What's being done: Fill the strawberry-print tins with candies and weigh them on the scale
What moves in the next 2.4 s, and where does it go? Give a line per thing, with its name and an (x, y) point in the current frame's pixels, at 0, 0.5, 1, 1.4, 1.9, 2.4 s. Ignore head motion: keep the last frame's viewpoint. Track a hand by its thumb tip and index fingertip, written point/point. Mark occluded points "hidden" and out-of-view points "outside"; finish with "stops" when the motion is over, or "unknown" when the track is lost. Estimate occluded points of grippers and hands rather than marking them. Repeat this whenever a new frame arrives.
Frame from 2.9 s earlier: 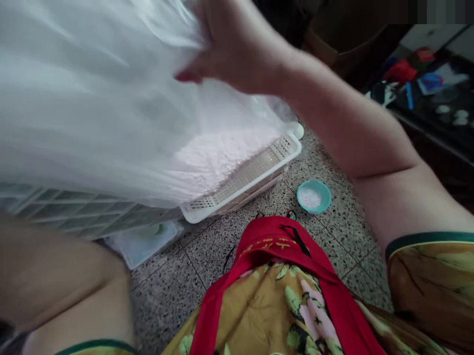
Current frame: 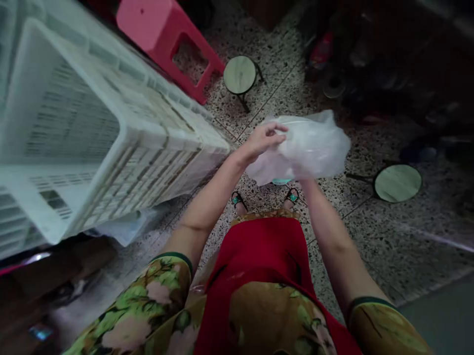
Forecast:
large translucent plastic bag of white candies: (304, 148) (326, 151) (307, 154) (310, 157) (319, 160) (329, 140)
left hand: (278, 136)/(278, 131) (267, 174)/(265, 164) (257, 180)/(264, 175) (269, 183)/(274, 184) (296, 178)/(301, 177) (311, 153)/(316, 154)

